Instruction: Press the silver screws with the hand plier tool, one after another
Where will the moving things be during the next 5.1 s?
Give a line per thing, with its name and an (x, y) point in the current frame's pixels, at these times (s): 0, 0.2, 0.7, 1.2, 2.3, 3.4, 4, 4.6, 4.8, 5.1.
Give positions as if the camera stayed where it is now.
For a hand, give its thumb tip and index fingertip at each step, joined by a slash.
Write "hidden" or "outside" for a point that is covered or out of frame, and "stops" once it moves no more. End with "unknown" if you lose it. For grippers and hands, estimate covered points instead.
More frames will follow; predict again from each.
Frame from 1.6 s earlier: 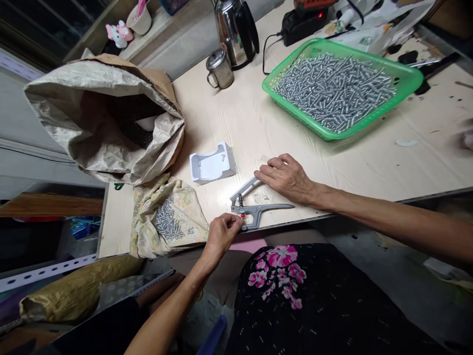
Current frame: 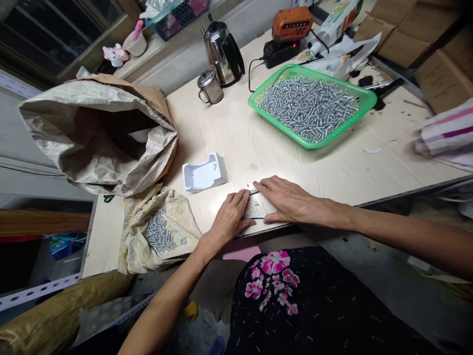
silver hand pliers: (252, 204) (253, 205) (254, 206) (235, 211) (241, 214) stops
small silver screw: hidden hidden hidden hidden hidden (220, 223) (228, 228) stops
left hand: (253, 220)/(253, 192) (255, 215)/(253, 195) (254, 211)/(251, 201) (281, 232)/(275, 215) (168, 207)/(171, 207) (220, 225)/(221, 224) (230, 225)/(225, 230) (233, 228)/(226, 235) stops
right hand: (262, 218)/(253, 190) (263, 209)/(261, 197) (261, 205)/(261, 203) (254, 184)/(256, 186) (260, 184)/(254, 186) (257, 183)/(255, 185) (259, 181)/(253, 186) (258, 184)/(252, 187) (254, 200)/(251, 187) (258, 222)/(250, 188)

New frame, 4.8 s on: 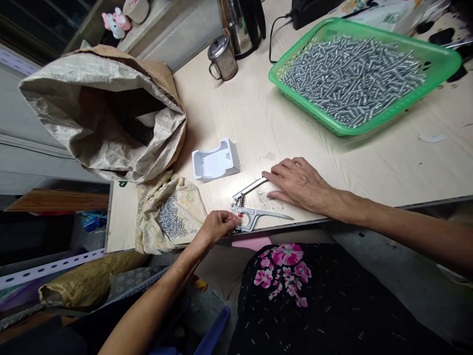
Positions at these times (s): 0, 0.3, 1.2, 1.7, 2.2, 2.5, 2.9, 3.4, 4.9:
silver hand pliers: (253, 208) (254, 208) (259, 197) (252, 197) (247, 207) (247, 209) (249, 209) (251, 210) (233, 202)
small silver screw: (240, 221) (240, 222) hidden hidden (236, 223) (218, 203) hidden hidden hidden
left hand: (245, 220)/(236, 227) (245, 221)/(236, 228) (263, 204)/(259, 190) (251, 201)/(244, 187) (236, 220)/(231, 227) (215, 201)/(215, 205) (181, 212)/(184, 216) (193, 228)/(195, 231) (164, 234)/(167, 230)
right hand: (270, 193)/(266, 178) (272, 217)/(266, 179) (266, 199)/(264, 190) (264, 204)/(260, 182) (266, 176)/(262, 180) (268, 174)/(263, 180) (269, 178)/(262, 182) (269, 179)/(263, 182) (185, 224)/(178, 217)

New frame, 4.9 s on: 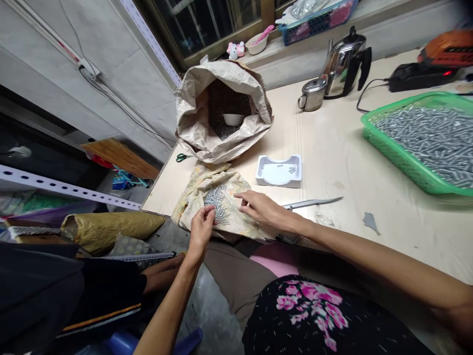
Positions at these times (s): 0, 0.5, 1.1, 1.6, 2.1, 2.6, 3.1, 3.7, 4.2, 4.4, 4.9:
silver hand pliers: (297, 207) (303, 219) (307, 215) (309, 216) (306, 217) (316, 215) (319, 215) (311, 210) (302, 211) stops
small silver screw: (214, 208) (280, 224) (290, 228) (287, 229) (287, 230) hidden hidden hidden (283, 222) (282, 196) hidden
left hand: (218, 208)/(216, 208) (284, 222)/(276, 224) (299, 226)/(285, 229) (294, 230)/(285, 232) (294, 230)/(285, 233) (319, 229)/(320, 204) (325, 221)/(321, 209) (305, 210)/(299, 196) (283, 221)/(277, 224) (280, 194)/(277, 197) (220, 205)/(221, 209)
right hand: (241, 208)/(234, 200) (326, 232)/(323, 235) (334, 220)/(328, 227) (325, 224)/(323, 212) (325, 228)/(316, 198) (329, 225)/(325, 207) (329, 217)/(333, 216) (330, 220)/(327, 198) (329, 220)/(327, 224) stops

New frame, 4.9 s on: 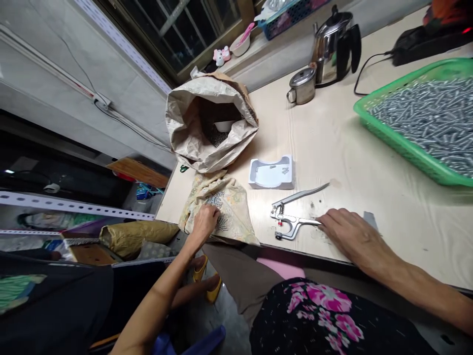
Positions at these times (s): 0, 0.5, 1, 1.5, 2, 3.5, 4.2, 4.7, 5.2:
silver hand pliers: (293, 216) (294, 217) (294, 214) (299, 214) (299, 214) (300, 217) (299, 220) (309, 215) (312, 217)
small silver screw: hidden hidden (244, 213) (282, 225) (281, 225) (283, 233) (282, 235) hidden hidden
left hand: (219, 212)/(220, 216) (226, 220)/(225, 222) (244, 214)/(244, 214) (284, 223)/(278, 227) (286, 223)/(275, 229) (291, 232)/(279, 239) (287, 232)/(277, 238) (310, 227)/(312, 199) (316, 227)/(312, 214)
right hand: (325, 226)/(323, 230) (326, 226)/(322, 226) (329, 223)/(324, 228) (335, 223)/(324, 228) (333, 222)/(324, 227) (319, 235)/(313, 205) (318, 226)/(315, 205) (324, 229)/(323, 209) (322, 224)/(321, 219)

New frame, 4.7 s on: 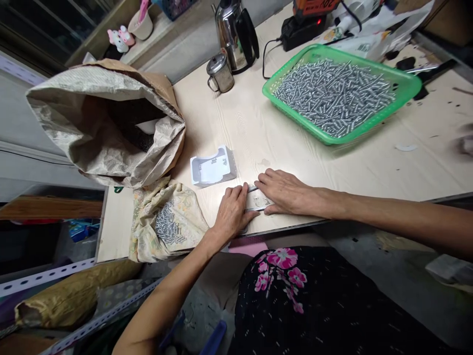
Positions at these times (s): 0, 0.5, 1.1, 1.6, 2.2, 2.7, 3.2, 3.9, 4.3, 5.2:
silver hand pliers: (253, 200) (255, 202) (242, 209) (241, 209) (242, 210) (241, 210) (242, 208) (246, 206) (246, 207) (241, 205)
small silver screw: hidden hidden (234, 226) (192, 185) hidden hidden hidden hidden hidden hidden
small silver screw: hidden hidden hidden hidden hidden hidden (224, 221) (234, 224) (234, 225) (237, 228)
left hand: (256, 210)/(251, 185) (260, 209)/(255, 198) (236, 224)/(229, 235) (189, 190)/(188, 189) (171, 217)/(176, 221) (161, 214)/(164, 218) (223, 221)/(225, 224) (232, 222)/(233, 227) (235, 222)/(233, 229) (236, 226)/(235, 232)
right hand: (266, 208)/(261, 191) (263, 205)/(262, 200) (259, 211)/(261, 212) (261, 209)/(263, 213) (260, 211)/(262, 213) (260, 211)/(263, 214) (263, 207)/(264, 214) (265, 204)/(266, 212) (265, 206)/(264, 210) (240, 219)/(237, 219)

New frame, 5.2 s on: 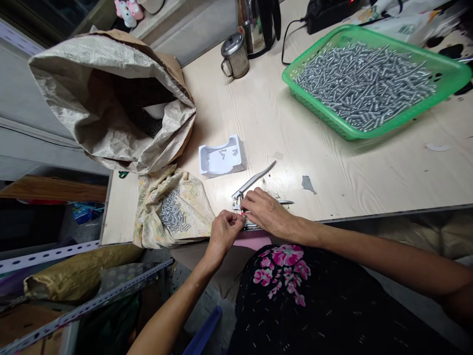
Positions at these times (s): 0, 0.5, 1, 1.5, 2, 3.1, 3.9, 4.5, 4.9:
silver hand pliers: (249, 197) (251, 201) (256, 201) (266, 195) (270, 197) (263, 199) (272, 195) stops
small silver screw: hidden hidden hidden hidden hidden hidden hidden (172, 205) (218, 205)
left hand: (243, 218)/(242, 224) (244, 218)/(242, 223) (244, 217)/(241, 222) (269, 208)/(265, 185) (271, 200)/(269, 197) (227, 207)/(225, 213) (176, 207)/(179, 210) (170, 208)/(172, 208) (215, 209)/(219, 205)
right hand: (247, 211)/(244, 212) (253, 215)/(245, 197) (273, 208)/(261, 176) (274, 203)/(270, 188) (277, 195)/(280, 200) (288, 201)/(284, 204) (298, 205)/(294, 196) (298, 206)/(295, 197) (288, 201)/(280, 193)

